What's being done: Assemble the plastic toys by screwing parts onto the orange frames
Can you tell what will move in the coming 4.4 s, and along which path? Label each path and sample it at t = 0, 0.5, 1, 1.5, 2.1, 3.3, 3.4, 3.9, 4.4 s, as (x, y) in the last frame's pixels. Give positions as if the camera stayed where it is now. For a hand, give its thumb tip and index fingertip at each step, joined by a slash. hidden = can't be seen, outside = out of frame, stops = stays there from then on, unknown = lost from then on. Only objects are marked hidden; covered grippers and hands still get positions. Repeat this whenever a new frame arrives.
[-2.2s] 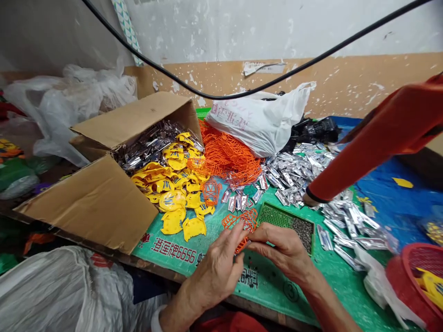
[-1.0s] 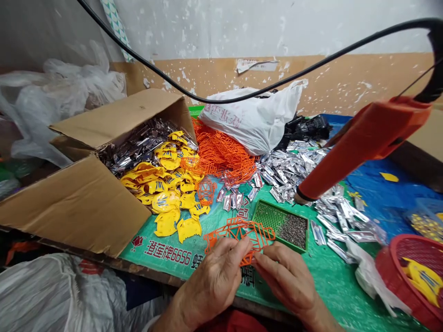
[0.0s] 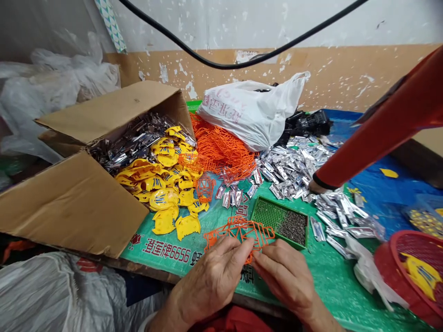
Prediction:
orange toy frame with silver trim and teal part: (239, 236) (241, 237) (241, 234) (249, 228) (248, 229) (246, 232) stops
left hand: (234, 263)/(255, 238) (231, 262)/(256, 244) (233, 257)/(252, 232) (231, 248)/(236, 245) (230, 246)/(240, 250) (235, 248)/(241, 251) (236, 248)/(242, 251) (233, 253)/(242, 257) (236, 253)/(245, 253)
right hand: (255, 261)/(252, 259) (253, 263)/(250, 257) (250, 257)/(247, 252) (267, 249)/(261, 243) (265, 251)/(258, 245) (258, 253)/(253, 249) (258, 252)/(253, 248) (256, 256)/(252, 250) (257, 254)/(251, 245)

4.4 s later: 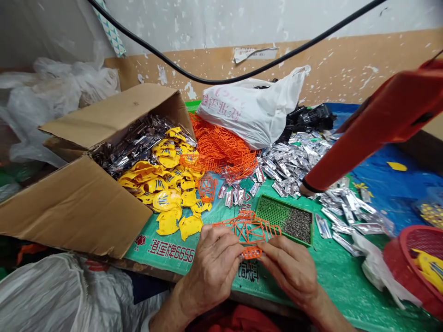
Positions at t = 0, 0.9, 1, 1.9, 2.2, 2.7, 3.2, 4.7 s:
orange toy frame with silver trim and teal part: (248, 233) (247, 232) (248, 231) (245, 234) (242, 236) (244, 235) (232, 238) (239, 238)
orange electric screwdriver: (374, 129) (374, 129) (374, 129) (374, 129) (374, 129) (374, 129) (374, 129) (312, 169)
left hand: (240, 253)/(248, 253) (241, 254)/(246, 252) (241, 253)/(246, 251) (237, 254)/(243, 258) (232, 255)/(243, 256) (243, 257)/(252, 260) (237, 232)/(235, 240) (242, 233)/(242, 244)
right hand: (261, 253)/(255, 244) (262, 254)/(254, 245) (261, 254)/(254, 245) (254, 254)/(251, 249) (253, 256)/(251, 249) (255, 256)/(252, 257) (349, 166)/outside (270, 189)/(279, 193)

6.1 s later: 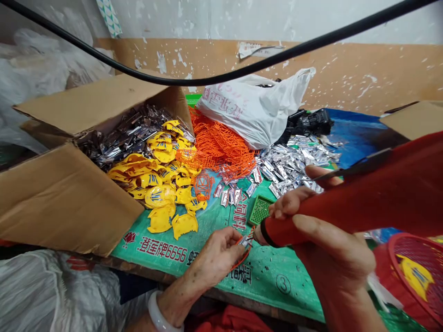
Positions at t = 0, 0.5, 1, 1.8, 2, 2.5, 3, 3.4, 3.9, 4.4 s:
orange toy frame with silver trim and teal part: (243, 249) (243, 250) (243, 250) (234, 240) (235, 240) stops
orange electric screwdriver: (360, 198) (351, 196) (357, 210) (388, 177) (344, 182) (330, 184) (328, 184) (327, 185) (331, 183) (335, 183)
left hand: (250, 246)/(247, 249) (251, 245)/(247, 249) (248, 249)/(247, 251) (243, 234)/(241, 238) (244, 236)/(244, 238) (241, 236)/(238, 232) (240, 237)/(241, 239) (239, 238)/(240, 241) stops
right hand: (293, 216)/(312, 175) (281, 218)/(301, 175) (273, 225)/(295, 189) (294, 196)/(311, 184) (280, 194)/(290, 197) (275, 196)/(284, 202) (272, 197)/(280, 202) (272, 200)/(279, 204) (276, 196)/(283, 197) (278, 196)/(284, 199)

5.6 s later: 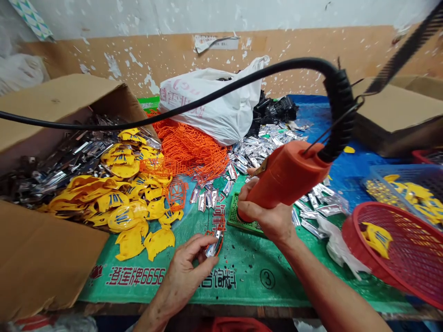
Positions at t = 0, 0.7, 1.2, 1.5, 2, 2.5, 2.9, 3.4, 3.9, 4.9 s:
orange electric screwdriver: (284, 178) (283, 179) (286, 176) (285, 176) (286, 174) (283, 175) (298, 174) (303, 217) (283, 208) (270, 216)
left hand: (214, 256)/(220, 244) (209, 251)/(209, 239) (208, 251)/(208, 240) (208, 251)/(208, 239) (208, 250)/(207, 240) (209, 253)/(209, 242) (215, 254)/(218, 244) (218, 258)/(224, 245) (215, 258)/(219, 235) (219, 256)/(217, 236)
right hand: (240, 201)/(245, 203) (239, 202)/(247, 205) (242, 200)/(249, 203) (241, 200)/(247, 204) (244, 198)/(249, 199) (241, 198)/(247, 201) (248, 197)/(256, 185) (245, 246)/(257, 180) (238, 236)/(247, 180) (249, 239)/(255, 175)

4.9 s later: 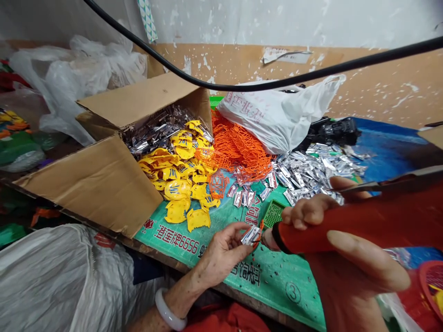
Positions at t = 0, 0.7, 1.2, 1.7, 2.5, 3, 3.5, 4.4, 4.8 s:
left hand: (255, 248)/(254, 231) (255, 256)/(251, 249) (258, 257)/(255, 252) (259, 258)/(256, 253) (260, 251)/(255, 251) (260, 247)/(254, 248) (248, 247)/(248, 247) (253, 241)/(254, 247) (251, 243)/(254, 248)
right hand: (338, 229)/(345, 181) (305, 226)/(323, 186) (304, 225)/(318, 187) (303, 224)/(321, 189) (298, 230)/(324, 195) (291, 231)/(316, 198) (312, 225)/(334, 187) (327, 229)/(342, 188) (315, 233)/(327, 191)

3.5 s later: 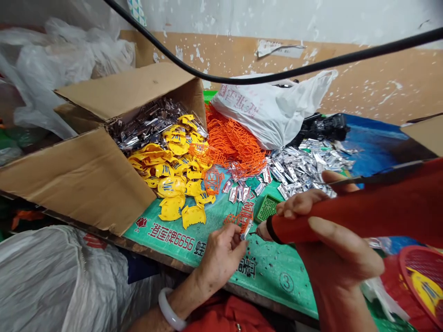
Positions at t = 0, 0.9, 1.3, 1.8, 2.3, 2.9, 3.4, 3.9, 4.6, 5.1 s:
orange toy frame with silver trim and teal part: (240, 226) (245, 222) (244, 224) (246, 229) (236, 220) (231, 232) (228, 234) (214, 232) (198, 226) (210, 223)
orange electric screwdriver: hidden hidden hidden hidden outside outside (355, 182) stops
orange toy frame with silver trim: (199, 151) (199, 151) (199, 151) (199, 151) (199, 151) (199, 151) (199, 151) (199, 151) (205, 168) (234, 212)
left hand: (243, 241)/(243, 241) (249, 235)/(250, 241) (247, 238)/(250, 242) (254, 242)/(250, 223) (237, 224)/(237, 216) (224, 210)/(233, 216) (218, 213)/(231, 217) (202, 214)/(211, 218) (186, 209)/(195, 212) (193, 207)/(205, 207)
right hand: (308, 216)/(329, 178) (323, 220)/(336, 179) (312, 224)/(322, 182) (317, 214)/(337, 177) (331, 177)/(336, 180) (338, 183)/(371, 172) (251, 230)/(252, 214) (192, 165)/(191, 166) (202, 161)/(204, 166) (236, 219)/(241, 222)

